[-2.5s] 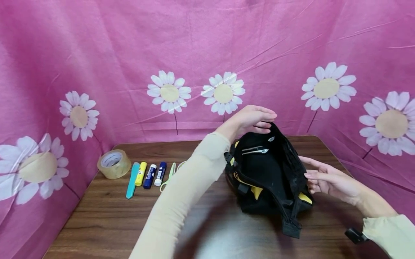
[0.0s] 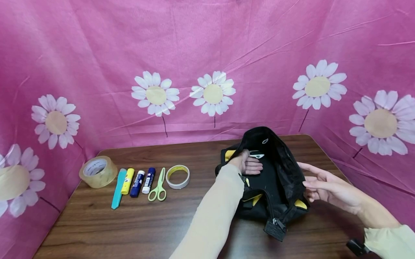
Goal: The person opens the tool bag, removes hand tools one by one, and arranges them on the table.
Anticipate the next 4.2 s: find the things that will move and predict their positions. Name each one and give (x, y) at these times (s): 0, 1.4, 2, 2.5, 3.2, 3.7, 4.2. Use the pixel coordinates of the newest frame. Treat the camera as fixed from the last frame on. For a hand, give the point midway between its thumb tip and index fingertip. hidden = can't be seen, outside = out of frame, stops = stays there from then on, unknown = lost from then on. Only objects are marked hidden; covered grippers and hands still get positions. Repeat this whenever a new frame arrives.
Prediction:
black and orange utility knife: (254, 155) (255, 163) (258, 156) (266, 134) (208, 131) (193, 158) hidden
left hand: (261, 158) (264, 165) (270, 159) (280, 139) (226, 134) (205, 161) unknown
right hand: (306, 175) (307, 174) (309, 172) (308, 167) (305, 169) (303, 168) unknown

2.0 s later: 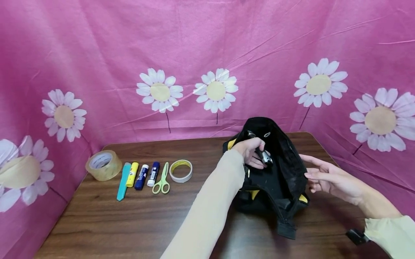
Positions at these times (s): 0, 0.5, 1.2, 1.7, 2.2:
black and orange utility knife: (260, 148) (270, 125) (218, 121) (200, 150) hidden
left hand: (271, 155) (281, 135) (229, 129) (208, 156) unknown

